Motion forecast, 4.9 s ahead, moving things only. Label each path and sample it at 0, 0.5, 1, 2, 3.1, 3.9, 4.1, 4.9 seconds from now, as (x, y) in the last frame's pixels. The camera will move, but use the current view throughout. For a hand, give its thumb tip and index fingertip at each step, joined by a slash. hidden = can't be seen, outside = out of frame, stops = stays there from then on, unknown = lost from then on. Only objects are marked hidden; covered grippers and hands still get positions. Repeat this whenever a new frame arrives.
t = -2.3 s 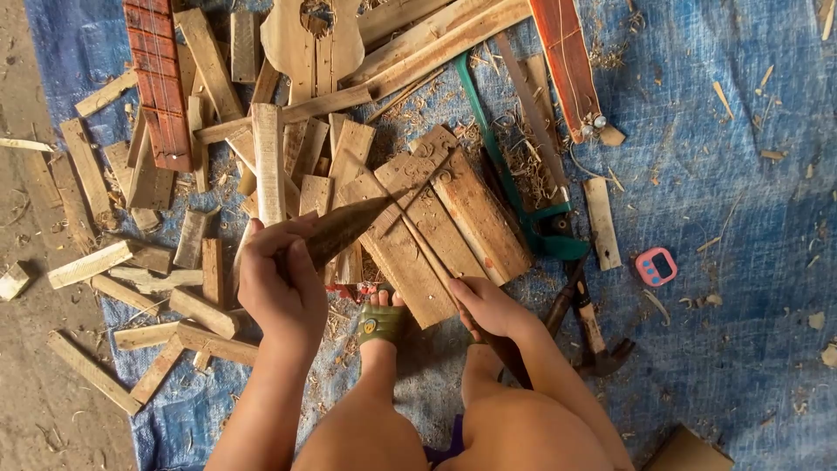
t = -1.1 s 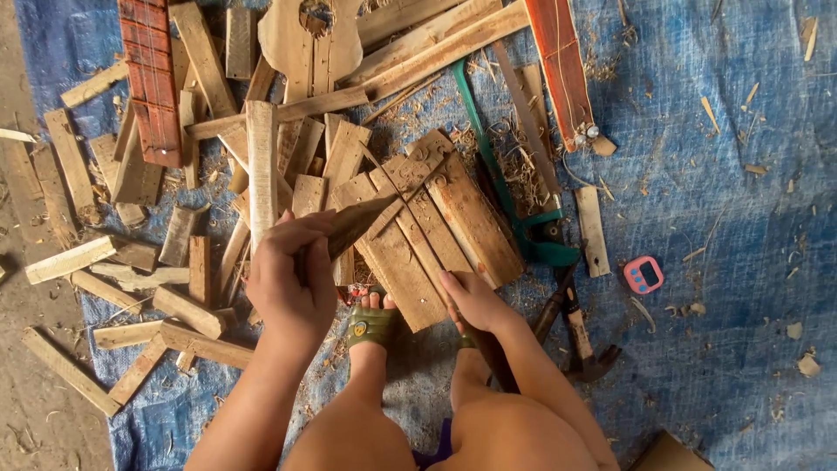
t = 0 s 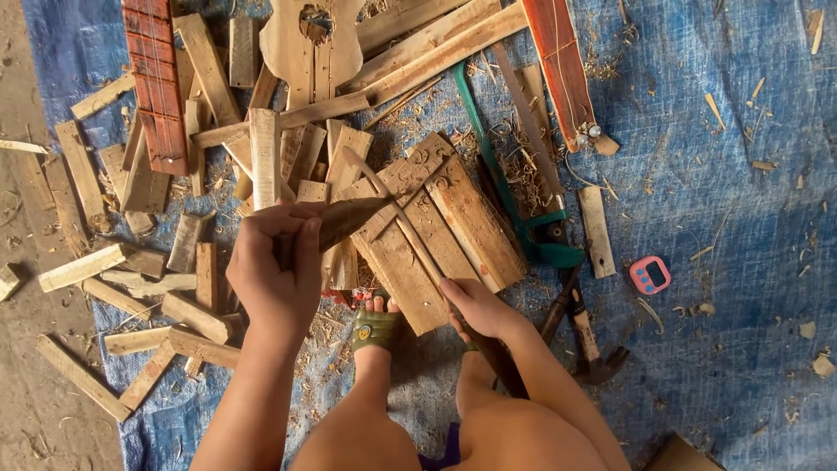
tapered pointed wooden piece: (335, 221) (335, 220) (322, 222) (314, 225) (318, 225) (319, 226) (314, 225) (321, 223)
left hand: (317, 216)/(303, 228) (315, 213)/(304, 227) (271, 214)/(268, 214) (260, 220)/(252, 216) (262, 218)/(254, 214) (269, 222)/(264, 209) (258, 221)/(258, 202) (270, 223)/(244, 189)
right hand: (440, 277)/(449, 315) (439, 275)/(450, 307) (432, 282)/(444, 313) (431, 286)/(441, 313) (439, 280)/(443, 296) (447, 270)/(454, 308) (442, 285)/(449, 311) (437, 276)/(444, 310)

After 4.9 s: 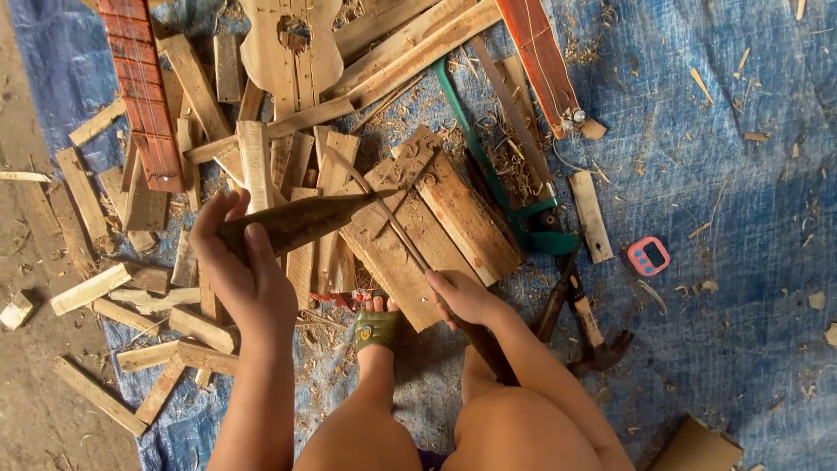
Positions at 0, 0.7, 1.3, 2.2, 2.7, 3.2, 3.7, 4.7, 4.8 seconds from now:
tapered pointed wooden piece: (297, 222) (316, 226) (312, 235) (305, 239) (295, 234) (305, 234) (316, 239) stops
long curved knife with dark handle: (421, 262) (419, 275) (429, 266) (430, 261) (418, 270) (422, 274) (426, 271) (422, 279) (427, 273)
left hand: (247, 226)/(217, 195) (280, 235)/(239, 202) (268, 243)/(219, 205) (270, 254)/(241, 213) (286, 269)/(253, 193) (291, 265)/(272, 213) (305, 280)/(299, 227) (298, 276)/(286, 228) (302, 275)/(289, 228)
right hand: (428, 269)/(437, 304) (433, 290)/(440, 314) (439, 270)/(446, 303) (435, 269)/(448, 300) (427, 278)/(439, 308) (431, 284)/(443, 310) (434, 282)/(450, 308) (434, 299)/(446, 320) (438, 290)/(451, 312)

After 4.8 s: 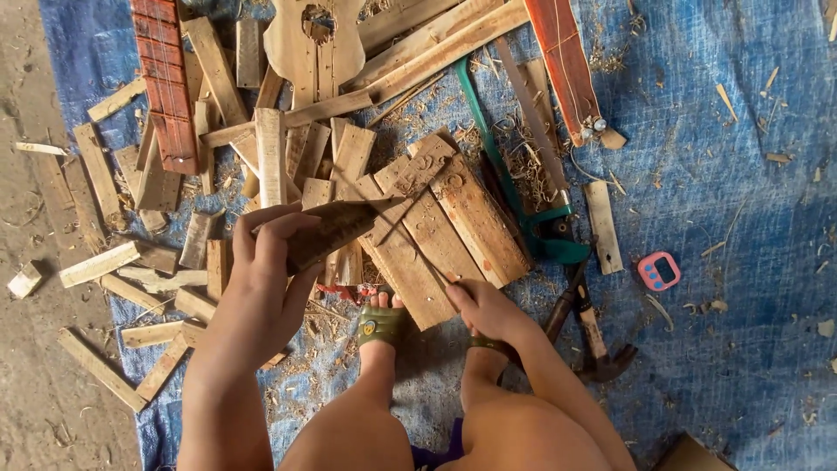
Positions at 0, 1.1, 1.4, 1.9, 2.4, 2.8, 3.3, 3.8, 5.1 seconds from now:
tapered pointed wooden piece: (333, 225) (330, 228) (337, 224) (348, 232) (351, 234) (360, 234) (358, 233) (354, 230) (347, 228)
long curved knife with dark handle: (439, 272) (426, 271) (431, 269) (433, 267) (436, 265) (441, 274) (441, 273) (447, 266) (448, 253)
left hand: (317, 266)/(309, 217) (321, 227)/(273, 248) (319, 213)/(289, 234) (298, 233)/(301, 223) (304, 232)/(305, 230) (328, 236)/(315, 230) (314, 238)/(311, 238) (312, 229)/(303, 225) (305, 231)/(296, 227)
right hand: (450, 290)/(461, 314) (438, 284)/(445, 311) (442, 285)/(446, 312) (441, 283)/(445, 314) (448, 276)/(453, 306) (452, 291)/(461, 320) (453, 286)/(461, 315) (461, 284)/(469, 317) (453, 264)/(446, 282)

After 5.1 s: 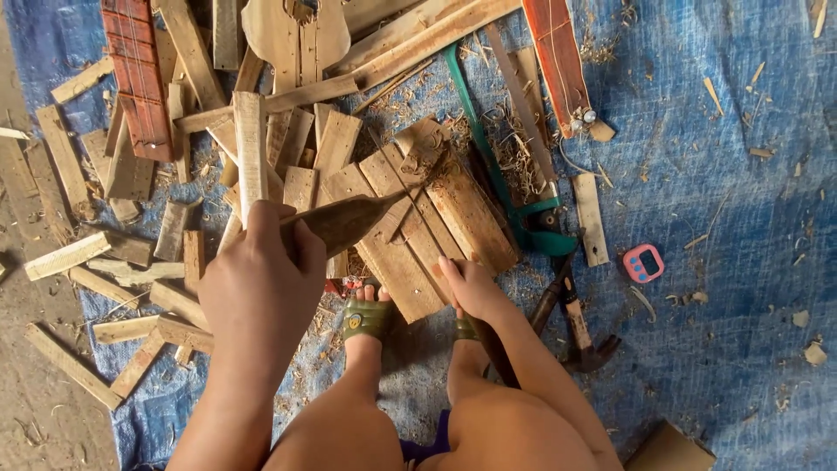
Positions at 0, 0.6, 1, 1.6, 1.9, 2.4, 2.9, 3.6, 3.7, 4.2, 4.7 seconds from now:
long curved knife with dark handle: (437, 249) (425, 263) (425, 259) (437, 249) (420, 262) (420, 267) (415, 268) (429, 261) (428, 260) (425, 257) (434, 255)
left hand: (289, 228)/(281, 224) (286, 224)/(277, 220) (283, 227)/(273, 223) (285, 230)/(275, 226) (290, 223)/(284, 219) (308, 235)/(301, 229) (312, 242)/(303, 232) (316, 239)/(302, 232) (313, 239)/(300, 232) (293, 234)/(282, 222) (281, 224)/(278, 216)
right hand: (442, 260)/(435, 278) (438, 278)/(446, 305) (436, 277)/(443, 305) (444, 260)/(451, 294) (436, 279)/(444, 313) (432, 280)/(442, 315) (432, 292)/(438, 314) (439, 275)/(448, 306) (441, 278)/(451, 309) (440, 276)/(451, 301) (441, 266)/(446, 294)

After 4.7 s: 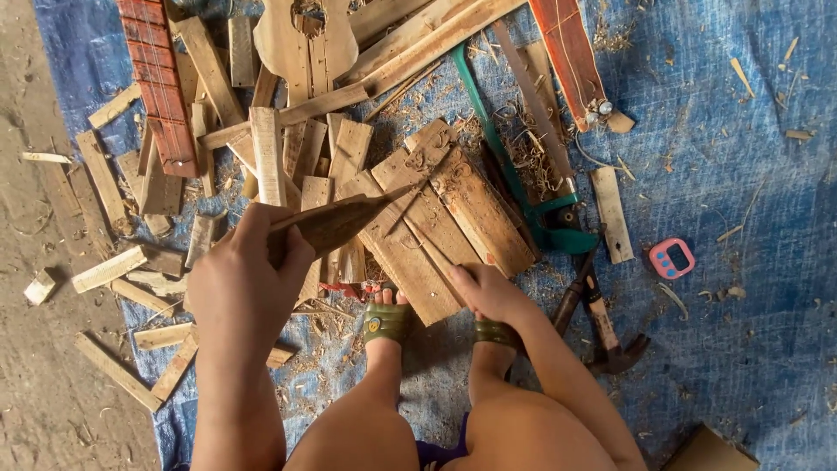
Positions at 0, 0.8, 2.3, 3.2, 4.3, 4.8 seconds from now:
tapered pointed wooden piece: (331, 224) (328, 229) (325, 222) (319, 237) stops
left hand: (284, 230)/(280, 222) (315, 233)/(296, 220) (296, 219)/(274, 219) (296, 232)/(279, 229) (264, 217)/(262, 227) (281, 220)/(268, 232)

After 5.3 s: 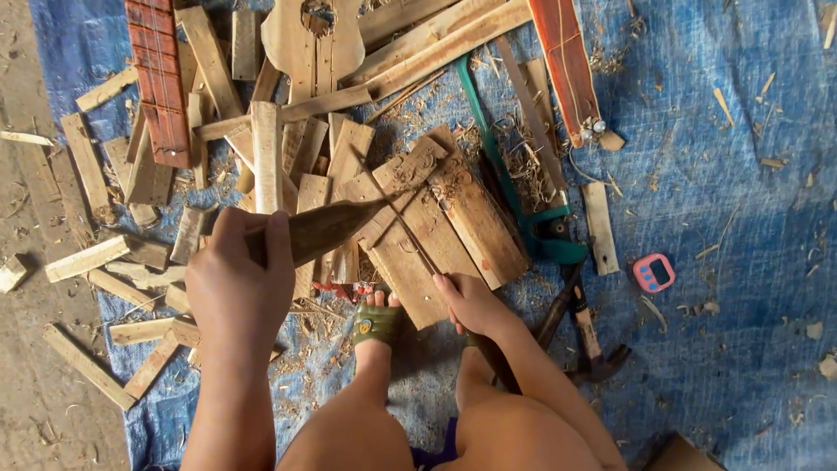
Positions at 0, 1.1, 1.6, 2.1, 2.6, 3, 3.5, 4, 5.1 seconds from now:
tapered pointed wooden piece: (315, 230) (318, 231) (317, 234) (251, 246) (264, 224) (299, 225) (296, 233) stops
long curved knife with dark handle: (428, 262) (445, 255) (444, 257) (452, 258) (477, 256) (545, 250) stops
thin flat wooden strip: (398, 198) (398, 198) (398, 198) (398, 198) (398, 198) (398, 198) (401, 186) (415, 186) (394, 205)
left hand: (273, 218)/(263, 231) (274, 225)/(263, 230) (277, 229)/(264, 234) (196, 248)/(186, 243) (223, 247)/(233, 253) (284, 260)/(260, 259) (383, 224)/(361, 198) (374, 220)/(367, 207) (395, 263)/(388, 244)
right hand: (439, 278)/(440, 300) (452, 266)/(456, 301) (451, 272)/(454, 295) (459, 271)/(465, 297) (472, 287)/(482, 300) (537, 278)/(548, 285) (535, 284)/(560, 282) (572, 313)/(584, 317) (536, 289)/(556, 286)

